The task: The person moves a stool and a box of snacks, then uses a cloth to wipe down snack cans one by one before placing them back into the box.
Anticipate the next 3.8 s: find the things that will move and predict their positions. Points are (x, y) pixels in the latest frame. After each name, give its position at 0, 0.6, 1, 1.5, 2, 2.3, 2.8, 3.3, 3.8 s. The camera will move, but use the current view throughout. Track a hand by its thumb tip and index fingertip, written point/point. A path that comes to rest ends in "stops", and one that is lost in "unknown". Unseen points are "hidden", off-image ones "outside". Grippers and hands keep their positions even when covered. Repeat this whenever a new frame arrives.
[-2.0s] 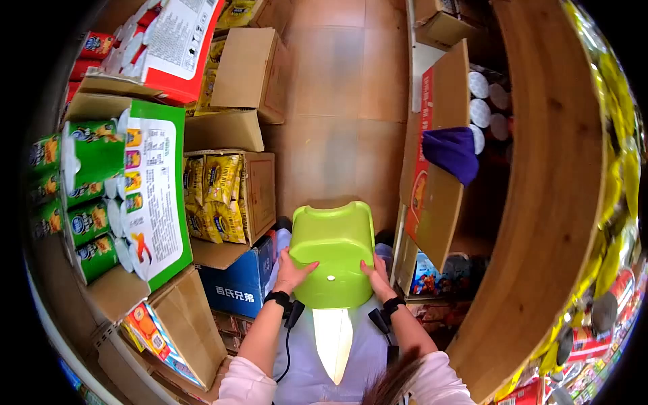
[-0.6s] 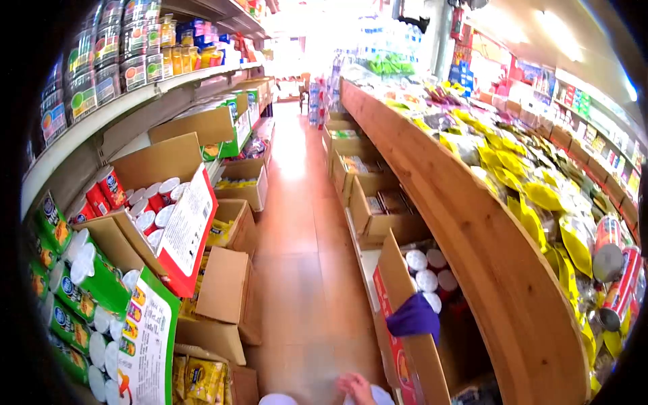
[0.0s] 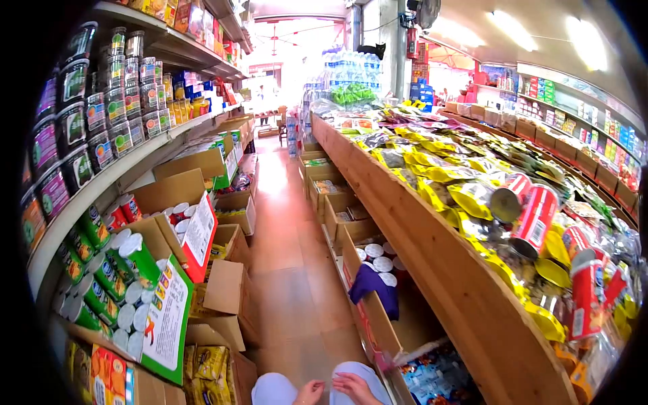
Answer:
cardboard box of red snack cans: (388, 299) (388, 299) (387, 294) (392, 299) (377, 291) (358, 298) (318, 309) (294, 318) (301, 328)
left hand: (324, 386)/(322, 380) (379, 356)/(370, 334) (402, 362)/(377, 339) (395, 346)/(371, 327) (333, 321)/(327, 306) (314, 338)/(309, 322) (277, 358)/(279, 363) (262, 363)/(262, 367) (265, 352)/(260, 350)
right hand: (346, 380)/(340, 374) (462, 362)/(462, 352) (461, 339)/(466, 335) (469, 329)/(475, 325) (440, 316)/(449, 312) (421, 324)/(423, 323) (383, 327)/(385, 323) (358, 328)/(357, 325) (350, 337)/(351, 338)

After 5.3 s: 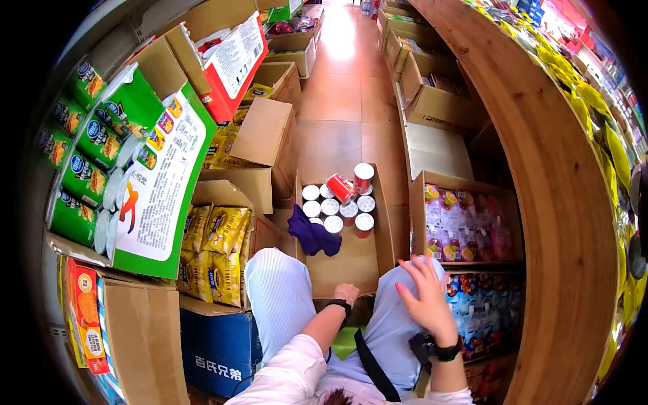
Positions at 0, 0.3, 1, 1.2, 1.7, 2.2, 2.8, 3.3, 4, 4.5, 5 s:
cardboard box of red snack cans: (341, 241) (338, 241) (344, 223) stops
purple cloth: (313, 234) (313, 234) (330, 217) (338, 225) (413, 220) (387, 229) (388, 224) (442, 244) (425, 295) (403, 275) (419, 227)
left hand: (352, 295)/(351, 295) (345, 298)/(344, 297) (302, 224)/(305, 218) (304, 225)/(304, 223) (347, 235)/(344, 227) (366, 236)/(369, 238) (365, 259)/(360, 226) (330, 209)/(354, 212) (356, 236)/(360, 232) (343, 227)/(340, 209) (323, 215)/(313, 205)
right hand: (399, 288)/(402, 265) (367, 234)/(355, 214) (358, 207)/(354, 198) (375, 218)/(372, 206) (386, 215)/(366, 228) (384, 222)/(382, 214) (373, 229)/(372, 221) (355, 269)/(344, 251) (368, 233)/(361, 244) (359, 226)/(356, 221) (406, 202)/(415, 196)

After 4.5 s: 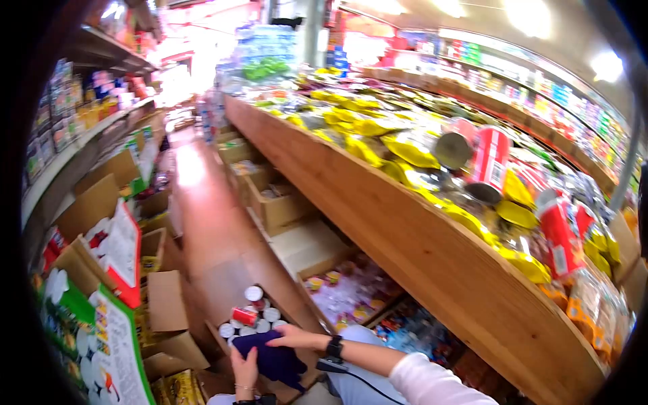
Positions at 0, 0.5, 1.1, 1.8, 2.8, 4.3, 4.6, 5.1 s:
purple cloth: (269, 357) (274, 336) (275, 350) (261, 338) (261, 343) (272, 344) (267, 347) (277, 345)
left hand: (256, 348)/(247, 337) (241, 347)/(230, 344) (259, 372)/(243, 354) (217, 340)/(222, 352) (258, 338)/(255, 328) (263, 344)/(249, 338) (265, 344)/(250, 338) (249, 334)/(253, 339)
right hand: (267, 342)/(266, 339) (290, 305)/(295, 297) (299, 322)/(290, 304) (289, 310)/(291, 311) (281, 336)/(268, 312) (285, 342)/(282, 316) (288, 355)/(275, 331) (284, 330)/(275, 328)

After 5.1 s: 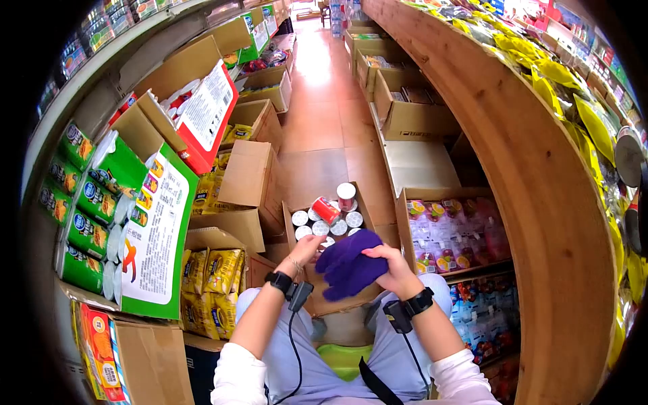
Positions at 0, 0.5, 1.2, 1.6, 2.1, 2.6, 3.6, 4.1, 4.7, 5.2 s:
purple cloth: (351, 264) (404, 237) (389, 236) (383, 235) (366, 252) (344, 215) (345, 272) stops
red chip can with white lid: (325, 211) (328, 206) (322, 240) (328, 239) (313, 229) (304, 234) (319, 250) (317, 245) (316, 242) (321, 239)
left hand: (324, 236)/(325, 242) (333, 210)/(328, 220) (330, 250)/(322, 249) (336, 244)/(335, 248) (313, 242)/(315, 242) (307, 241)/(313, 242) (319, 278)/(335, 247) (316, 272)/(335, 248) (313, 265)/(338, 249) (320, 258)/(339, 243)
right hand: (369, 252)/(359, 244) (420, 230)/(411, 222) (399, 225)/(393, 221) (394, 223)/(388, 219) (400, 221)/(383, 216) (392, 186)/(368, 174) (436, 391)/(439, 385) (404, 381)/(405, 378) outside (385, 356)/(372, 336)

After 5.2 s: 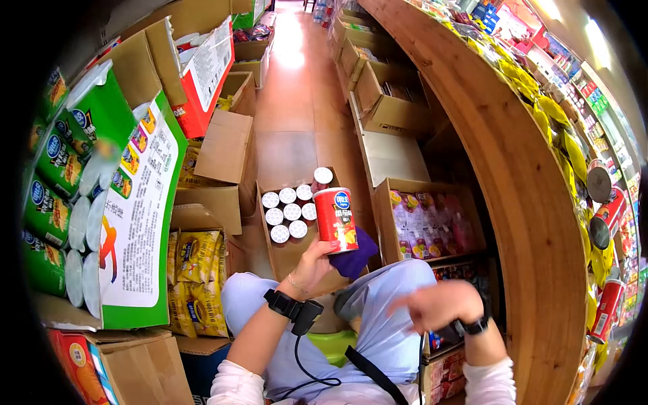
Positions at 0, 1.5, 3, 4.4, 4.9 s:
purple cloth: (356, 256) (362, 245) (355, 275) (345, 278) (357, 261)
red chip can with white lid: (336, 221) (330, 240) (353, 243) (351, 245) (363, 235)
left hand: (333, 242)/(345, 227) (328, 249)/(326, 233) (474, 404)/outside outside (357, 293)/(329, 253)
right hand: (407, 334)/(388, 317) (361, 240)/(346, 223) (370, 249)/(346, 234) (369, 251)/(343, 240) (378, 246)/(358, 225)

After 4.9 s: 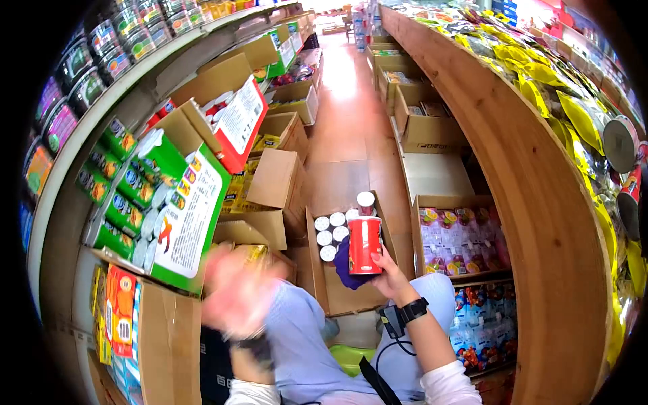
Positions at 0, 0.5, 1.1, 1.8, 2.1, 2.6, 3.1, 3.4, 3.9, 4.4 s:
purple cloth: (347, 265) (366, 248) (352, 263) (362, 259) (376, 253) (367, 260) (364, 261) (365, 260) (367, 258) (364, 274)
red chip can with white lid: (364, 245) (342, 257) (335, 261) (339, 261) (346, 264) (341, 262) (333, 256) stops
left hand: (293, 271)/(271, 238) (351, 267)/(344, 248) (337, 261)/(332, 246) (342, 263)/(334, 250) (350, 270)/(342, 255) (350, 270)/(342, 250) (335, 259)/(327, 245) (344, 264)/(335, 250) (352, 276)/(344, 252) (338, 265)/(332, 243)
right hand: (373, 254)/(366, 238) (362, 249)/(369, 233) (347, 276)/(354, 254) (356, 264)/(362, 251) (369, 252)/(373, 242) (361, 263)/(364, 248) (358, 263)/(359, 251) (358, 266)/(364, 251) (362, 265)/(366, 251) (355, 268)/(362, 259)

